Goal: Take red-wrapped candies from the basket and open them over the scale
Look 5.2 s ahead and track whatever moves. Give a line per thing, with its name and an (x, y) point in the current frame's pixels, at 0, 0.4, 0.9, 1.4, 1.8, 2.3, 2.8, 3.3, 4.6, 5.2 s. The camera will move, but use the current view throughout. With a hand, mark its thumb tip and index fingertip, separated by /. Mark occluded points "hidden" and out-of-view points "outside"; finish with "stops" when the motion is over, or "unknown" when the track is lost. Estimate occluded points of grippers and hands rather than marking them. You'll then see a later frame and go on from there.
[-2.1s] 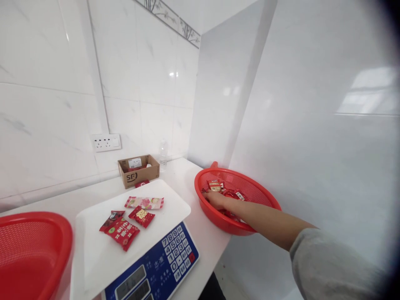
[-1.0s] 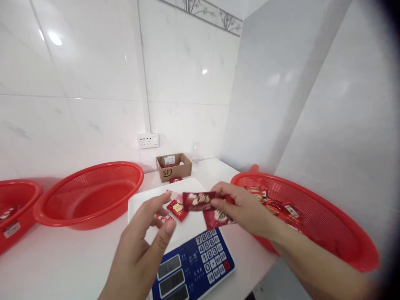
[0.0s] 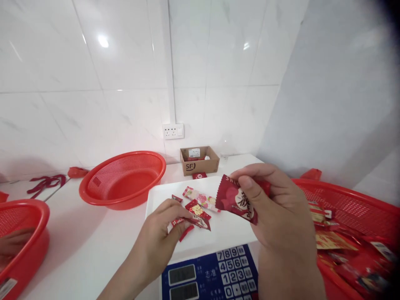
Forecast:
red packet with white lettering: (181, 227) (181, 227) (181, 227) (181, 227) (181, 227) (181, 227) (181, 227) (181, 227) (153, 189) hidden
small dark red and black candy: (177, 199) (177, 199) (177, 199) (177, 199) (177, 199) (177, 199) (177, 199) (177, 199) (177, 199) (172, 193)
dark red Sweet Sugar packet: (195, 220) (204, 236) (201, 230) stops
dark red Sweet Sugar packet: (238, 200) (234, 194) (232, 202) (192, 218) (183, 210) (193, 199) (231, 188) (260, 183) (276, 179) (276, 180)
small bright red candy with gold mark: (264, 187) (260, 183) (258, 191) (216, 206) (198, 244) hidden hidden hidden hidden hidden
left hand: (184, 219)/(196, 221) (205, 247)/(202, 250) (196, 220)/(197, 210) (186, 219)/(196, 210) (184, 215)/(194, 213) (177, 215)/(177, 204) (171, 272)/(172, 281) (175, 238)/(187, 226) (151, 193)/(155, 188) (171, 201)/(172, 193)
right hand: (236, 175)/(237, 176) (233, 173)/(232, 173) (228, 182)/(227, 183) (193, 200)/(190, 198) (181, 208)/(176, 197) (187, 201)/(185, 198) (221, 183)/(227, 182) (255, 173)/(265, 165) (272, 170)/(273, 162) (271, 169)/(271, 166)

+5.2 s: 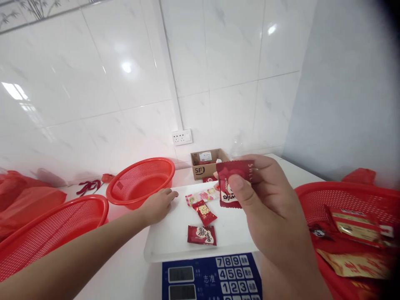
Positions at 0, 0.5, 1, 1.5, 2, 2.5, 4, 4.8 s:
long pink and white candy packet: (202, 197) (202, 196) (191, 176) (134, 192) stops
red candy with yellow picture: (204, 212) (204, 212) (204, 212) (208, 215) (184, 188) (143, 182) stops
dark red Sweet Sugar packet: (202, 235) (202, 235) (202, 235) (202, 235) (202, 235) (207, 237) (141, 194) (141, 194)
dark red Sweet Sugar packet: (234, 182) (235, 181) (235, 183) (232, 184) (235, 184) (235, 184) (201, 212) (197, 218)
left hand: (176, 203)/(177, 196) (190, 196)/(191, 187) (187, 180)/(186, 174) (199, 221)/(212, 212) (186, 192)/(186, 184) (213, 254)/(217, 231) (185, 206)/(200, 217) (157, 197)/(159, 224)
right hand: (230, 172)/(230, 169) (232, 173)/(231, 168) (233, 170)/(231, 166) (227, 175)/(225, 169) (231, 173)/(227, 167) (228, 174)/(226, 171) (183, 197)/(171, 189) (156, 216)/(184, 229)

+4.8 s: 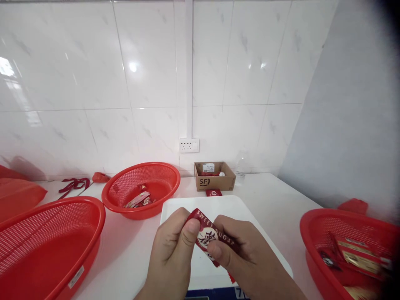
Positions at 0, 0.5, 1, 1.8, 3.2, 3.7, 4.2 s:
dark red Sweet Sugar packet: (211, 237) (210, 237) (209, 219) (211, 206) stops
small bright red candy with gold mark: (232, 276) (231, 283) (228, 245) (216, 226) hidden hidden hidden
large red cartoon snack packet: hidden hidden hidden hidden hidden outside (373, 269)
left hand: (198, 214)/(194, 247) (209, 217)/(218, 241) (205, 209)/(206, 218) (218, 221)/(216, 228) unknown
right hand: (199, 239)/(223, 255) (194, 249)/(216, 260) (204, 218)/(213, 226) (215, 205)/(208, 192) outside outside (387, 253)/(383, 234)

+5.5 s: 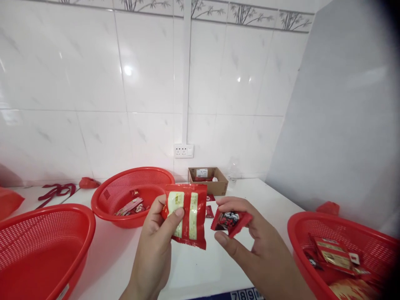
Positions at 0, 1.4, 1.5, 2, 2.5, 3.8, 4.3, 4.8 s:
large red cartoon snack packet: (186, 214) (212, 229) (210, 227) (205, 229) (209, 220) (209, 224) (212, 212) (209, 221)
small dark red and black candy: (229, 222) hidden hidden hidden (220, 252) stops
left hand: (184, 203)/(179, 194) (202, 217)/(199, 199) (202, 217)/(198, 198) (202, 216)/(202, 208) (204, 214)/(210, 207) (206, 218)/(212, 216) (199, 207)/(198, 200) (208, 221)/(207, 234)
right hand: (215, 226)/(219, 212) (241, 221)/(227, 221) (244, 216)/(232, 202) (212, 222)/(212, 235) (209, 218)/(207, 227) (206, 238)/(206, 240) (218, 215)/(211, 213) (216, 224)/(208, 235)

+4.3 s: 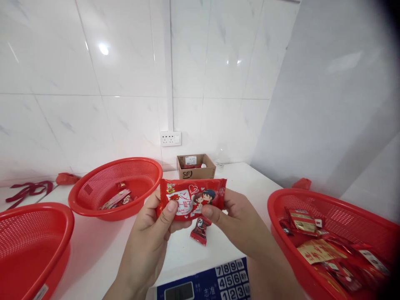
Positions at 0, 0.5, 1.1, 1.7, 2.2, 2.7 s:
large red cartoon snack packet: (193, 199) (189, 209) (195, 204) (196, 204) (197, 199) (212, 184)
left hand: (178, 195)/(179, 188) (187, 209)/(188, 221) (190, 211)/(195, 234) (198, 218)/(198, 233) (189, 206)/(188, 222) (174, 208)/(176, 190)
right hand: (198, 202)/(193, 200) (194, 212)/(188, 223) (196, 215)/(193, 234) (197, 209)/(192, 230) (202, 197)/(188, 196) (215, 179)/(219, 171)

